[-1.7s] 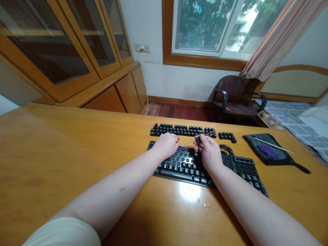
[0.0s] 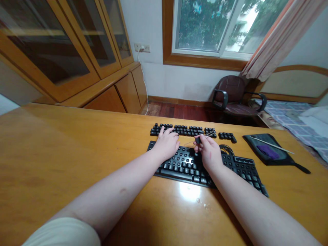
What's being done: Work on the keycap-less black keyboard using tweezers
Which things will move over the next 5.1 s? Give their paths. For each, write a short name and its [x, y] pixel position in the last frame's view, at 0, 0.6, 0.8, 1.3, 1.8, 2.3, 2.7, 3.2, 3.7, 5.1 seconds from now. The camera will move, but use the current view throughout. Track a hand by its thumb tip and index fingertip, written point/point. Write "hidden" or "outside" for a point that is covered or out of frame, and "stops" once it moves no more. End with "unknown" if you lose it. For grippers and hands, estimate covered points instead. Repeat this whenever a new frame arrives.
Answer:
black keyboard: [201, 166] [201, 166] [201, 166] [201, 166] [201, 166] [201, 166] [201, 166] [200, 166] [186, 167] [176, 169]
tweezer-like wire keycap puller: [198, 140] [198, 140] [198, 140] [198, 140] [198, 140] [197, 140] [198, 140] [202, 138] [197, 146] [190, 151]
left hand: [179, 142]/[181, 140] [177, 140]/[179, 137] [175, 138]/[176, 132] [176, 141]/[178, 137] [176, 141]/[177, 136] [177, 141]/[177, 137] [180, 142]/[180, 135] [192, 177]/[192, 147] [180, 182]/[182, 150] [197, 221]/[186, 199]
right hand: [202, 135]/[196, 137] [202, 135]/[196, 138] [202, 135]/[196, 138] [202, 135]/[196, 138] [202, 135]/[196, 138] [202, 135]/[196, 138] [202, 135]/[196, 137] [207, 133]/[199, 135] [196, 139]/[196, 145] [191, 146]/[189, 149]

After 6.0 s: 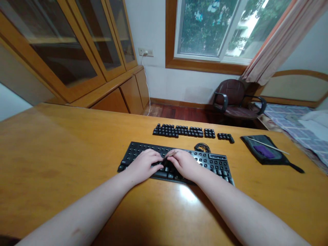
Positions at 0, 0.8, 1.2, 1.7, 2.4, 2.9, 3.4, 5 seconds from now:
tweezer-like wire keycap puller: [166, 161] [161, 156] [163, 155] [170, 149] [197, 137] [202, 130] [201, 128] [204, 130]
black keycap: hidden hidden hidden [165, 158] [187, 140] [190, 134] hidden [190, 125]
left hand: [163, 167]/[164, 163] [161, 165]/[162, 164] [162, 165]/[163, 162] [163, 161]/[164, 156] [187, 141]/[191, 140] [192, 141]/[194, 136] [192, 138]/[193, 136] [190, 128]/[191, 122]
right hand: [168, 157]/[165, 159] [159, 157]/[158, 159] [164, 154]/[162, 156] [172, 145]/[169, 151] [202, 132]/[197, 135] [205, 125]/[201, 129] [203, 124]/[199, 127] [207, 129]/[206, 127]

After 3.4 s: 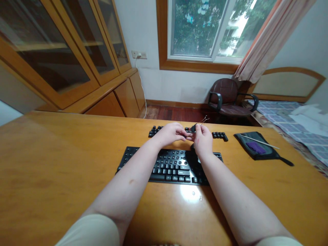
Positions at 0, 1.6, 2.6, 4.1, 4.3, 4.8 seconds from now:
tweezer-like wire keycap puller: [194, 128] [198, 130] [205, 128] [205, 128] [205, 128] [172, 143]
black keycap: hidden [184, 126] [179, 141] [176, 135] stops
left hand: [186, 139]/[187, 136] [184, 129]/[185, 123] [178, 142]/[181, 141] [176, 138]/[177, 136] [177, 138]/[177, 135] [164, 150]/[165, 150]
right hand: [196, 124]/[193, 128] [201, 129]/[200, 127] [208, 127]/[206, 126] [208, 126]/[205, 126] [208, 127]/[205, 127] [172, 139]/[170, 139]

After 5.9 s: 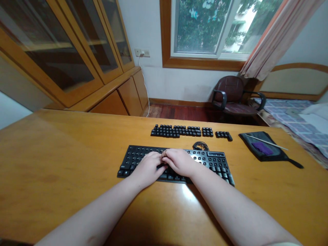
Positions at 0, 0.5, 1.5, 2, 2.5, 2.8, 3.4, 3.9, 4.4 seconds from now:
tweezer-like wire keycap puller: [164, 157] [169, 150] [192, 140] [189, 144] [191, 142] [191, 142] [191, 142] [189, 142] [172, 150]
black keycap: hidden [165, 159] [180, 122] [184, 138] [183, 138] stops
left hand: [167, 166]/[168, 165] [166, 164]/[167, 161] [181, 124]/[182, 120] [185, 139]/[185, 138] [185, 139]/[184, 137] [184, 139]/[184, 137] [184, 138]/[183, 136] [185, 127]/[182, 126] [168, 162]/[171, 155]
right hand: [164, 159]/[163, 161] [170, 147]/[168, 152] [197, 134]/[192, 137] [193, 137]/[189, 141] [196, 135]/[192, 139] [196, 134]/[192, 138] [195, 134]/[191, 138] [193, 134]/[189, 138] [171, 147]/[170, 152]

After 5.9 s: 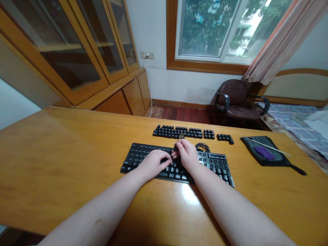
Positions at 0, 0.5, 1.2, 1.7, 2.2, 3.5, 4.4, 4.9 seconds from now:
tweezer-like wire keycap puller: [177, 146] [182, 143] [174, 151] [194, 132] [190, 137] [191, 136] [179, 149] [174, 160]
black keycap: [171, 159] [175, 155] [166, 151] [190, 132] [186, 138] stops
left hand: [171, 163]/[171, 163] [172, 168]/[173, 159] [165, 153]/[163, 152] [172, 165]/[170, 147] [173, 166]/[171, 148] [178, 175]/[179, 154] [176, 171]/[177, 158] [176, 167]/[176, 168]
right hand: [175, 144]/[174, 150] [185, 138]/[182, 141] [168, 154]/[164, 152] [189, 137]/[188, 134] [188, 140]/[188, 140] [188, 138]/[188, 139] [173, 151]/[177, 155] [168, 168]/[172, 165]

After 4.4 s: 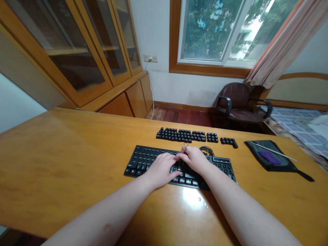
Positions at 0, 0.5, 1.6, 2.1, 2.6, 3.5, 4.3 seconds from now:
tweezer-like wire keycap puller: [183, 152] [179, 164] [183, 156] [185, 155] [180, 151] hidden hidden
black keycap: hidden hidden [177, 161] [178, 161] [176, 151] [195, 142] [193, 142]
left hand: [180, 174]/[181, 161] [180, 171]/[180, 171] [180, 164]/[181, 161] [176, 162]/[177, 160] [172, 153]/[170, 149] stops
right hand: [177, 154]/[181, 158] [172, 172]/[176, 169] [179, 155]/[180, 161] [181, 152]/[185, 162] [181, 153]/[174, 152] [199, 143]/[198, 145] [195, 143]/[195, 145]

